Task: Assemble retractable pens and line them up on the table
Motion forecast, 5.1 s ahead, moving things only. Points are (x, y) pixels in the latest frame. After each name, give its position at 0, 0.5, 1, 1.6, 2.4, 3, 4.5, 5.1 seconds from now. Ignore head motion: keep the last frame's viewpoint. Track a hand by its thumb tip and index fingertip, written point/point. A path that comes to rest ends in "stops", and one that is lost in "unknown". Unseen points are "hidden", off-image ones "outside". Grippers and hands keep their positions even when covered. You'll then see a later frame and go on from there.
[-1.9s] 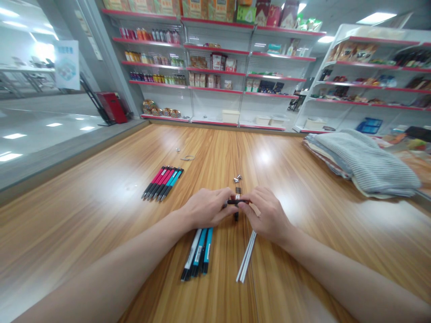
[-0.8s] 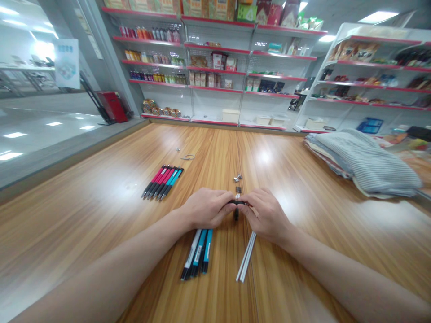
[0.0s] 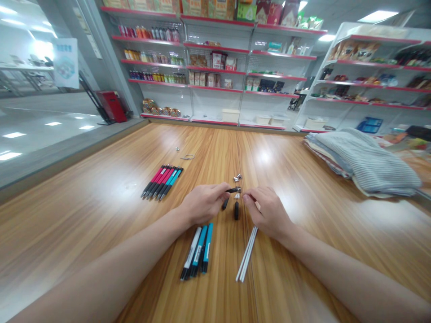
white pen barrel with refill: (225, 192) (225, 193) (231, 204) (228, 205) (228, 206) hidden (214, 182) (220, 187)
black pen grip with metal tip: (232, 190) (232, 191) (238, 204) (234, 205) (234, 206) (236, 207) (222, 179) (228, 185)
left hand: (228, 195)/(228, 197) (228, 195)/(225, 199) (231, 208)/(227, 210) (236, 212)/(234, 207) (236, 215)/(234, 206) (235, 212)/(235, 208) (222, 184)/(222, 185) (228, 190)/(229, 188)
right hand: (247, 198)/(245, 201) (246, 201)/(242, 198) (239, 208)/(239, 207) (241, 208)/(249, 217) (241, 206)/(246, 218) (242, 205)/(250, 220) (242, 202)/(244, 207) (245, 200)/(243, 198)

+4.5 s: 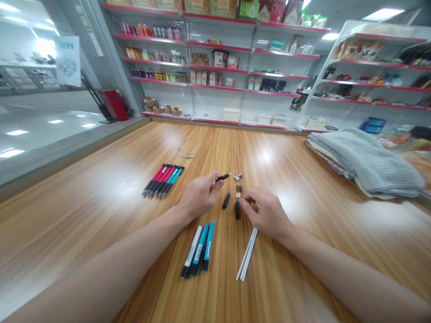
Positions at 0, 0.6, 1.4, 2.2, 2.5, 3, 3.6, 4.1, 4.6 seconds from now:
white pen barrel with refill: (215, 181) (221, 186) (212, 173) (216, 179) (206, 174) (205, 174) (201, 178) (202, 180) (203, 182)
black pen grip with metal tip: (223, 178) (229, 184) (214, 166) (223, 177) (203, 162) (195, 159) (192, 163) (195, 162) (199, 164)
left hand: (223, 183)/(223, 184) (229, 189)/(230, 187) (217, 173)/(219, 179) (223, 183)/(225, 182) (207, 166)/(212, 168) (200, 162)/(204, 164) (198, 163)/(193, 155) (202, 165)/(193, 154) (204, 168)/(198, 155)
right hand: (243, 201)/(245, 206) (246, 199)/(244, 197) (251, 196)/(246, 194) (251, 195)/(245, 194) (252, 194)/(246, 193) (254, 192)/(248, 191) (255, 192)/(249, 191) (263, 184)/(259, 181) (259, 180)/(255, 177)

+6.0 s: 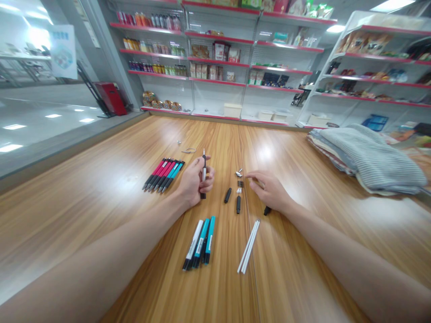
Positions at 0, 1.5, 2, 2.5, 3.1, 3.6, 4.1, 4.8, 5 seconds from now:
white pen barrel with refill: (204, 177) (202, 194) (202, 198) (202, 199) (202, 207) (200, 208) (206, 190) (211, 181) (209, 180)
black pen grip with metal tip: (204, 161) (203, 167) (205, 169) (206, 170) hidden hidden (201, 167) (207, 163) (206, 162)
left hand: (206, 159)/(211, 159) (206, 155)/(208, 158) (209, 158)/(211, 164) (209, 156)/(212, 165) (223, 165)/(225, 176) (224, 166)/(227, 177) (202, 159)/(206, 161) (208, 157)/(213, 152) (204, 152)/(212, 150)
right hand: (252, 183)/(245, 178) (254, 182)/(251, 182) (251, 182)/(251, 183) (255, 177)/(254, 179) (255, 180)/(252, 179) (253, 191)/(245, 186) (254, 193)/(246, 188) stops

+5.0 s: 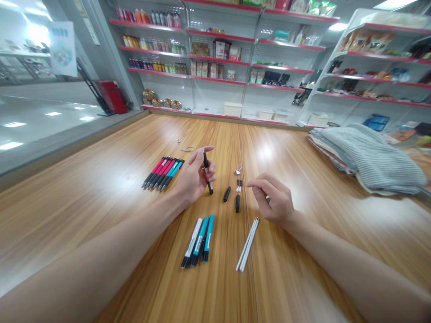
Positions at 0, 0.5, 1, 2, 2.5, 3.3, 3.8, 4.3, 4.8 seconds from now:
white pen barrel with refill: (208, 179) (205, 182) (203, 183) (226, 185) (229, 189) (235, 196) (234, 195) stops
black pen grip with metal tip: (205, 161) (199, 160) (197, 160) (234, 185) (239, 190) (243, 197) (238, 196) (243, 194) (238, 193)
left hand: (203, 151)/(211, 148) (197, 148)/(202, 162) (196, 149)/(198, 164) (234, 193)/(242, 179) (236, 193)/(240, 195) (231, 199)/(228, 199) (231, 198)/(228, 200) (229, 196)/(230, 196) (230, 196)/(230, 196)
right hand: (256, 191)/(247, 187) (254, 192)/(246, 189) (255, 191)/(247, 188) (251, 190)/(248, 180) (244, 191)/(247, 197) (244, 201)/(247, 202) (244, 200)/(251, 206) (244, 201)/(245, 196) (246, 196)/(248, 199)

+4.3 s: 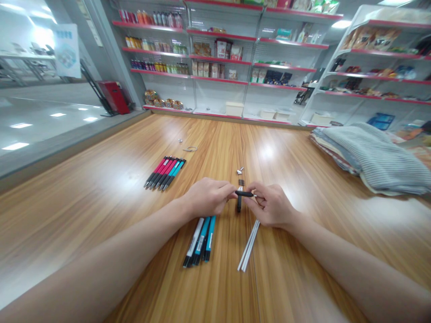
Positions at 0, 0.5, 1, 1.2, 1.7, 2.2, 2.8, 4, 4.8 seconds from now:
white pen barrel with refill: (234, 192) (235, 192) (234, 190) (234, 190) (234, 188) (232, 185) (229, 179) stops
black pen grip with metal tip: (245, 194) (240, 193) (245, 192) (246, 191) (249, 187) (261, 182) (273, 171) (268, 182) hidden
left hand: (231, 195)/(232, 195) (232, 195)/(232, 195) (229, 194)/(233, 194) (230, 194)/(233, 194) (232, 192)/(232, 191) (229, 188)/(228, 189) (227, 183)/(225, 184) stops
right hand: (245, 201)/(247, 196) (248, 196)/(250, 199) (246, 198)/(246, 191) (248, 196)/(248, 193) (252, 192)/(252, 190) (268, 179)/(270, 190) (280, 168)/(278, 172) (261, 180)/(256, 181) (272, 189)/(281, 195)

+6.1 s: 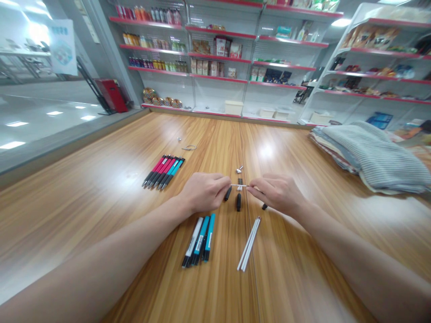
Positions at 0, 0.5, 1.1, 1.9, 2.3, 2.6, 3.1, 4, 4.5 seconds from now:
black pen grip with metal tip: hidden hidden hidden (259, 184) (256, 185) (257, 186) (241, 185) stops
left hand: (228, 188)/(224, 190) (223, 192)/(224, 192) (229, 194)/(228, 194) (232, 188)/(231, 189) (233, 189)/(232, 189) (236, 191)/(236, 189) (234, 189)/(233, 189) (236, 191)/(236, 184) (237, 193)/(236, 187)
right hand: (251, 191)/(254, 191) (249, 194)/(256, 195) (246, 195)/(251, 196) (263, 170)/(254, 178) (255, 174)/(248, 177) (248, 182)/(243, 180) (248, 188)/(244, 180) (248, 189)/(247, 191) (247, 189)/(246, 194)

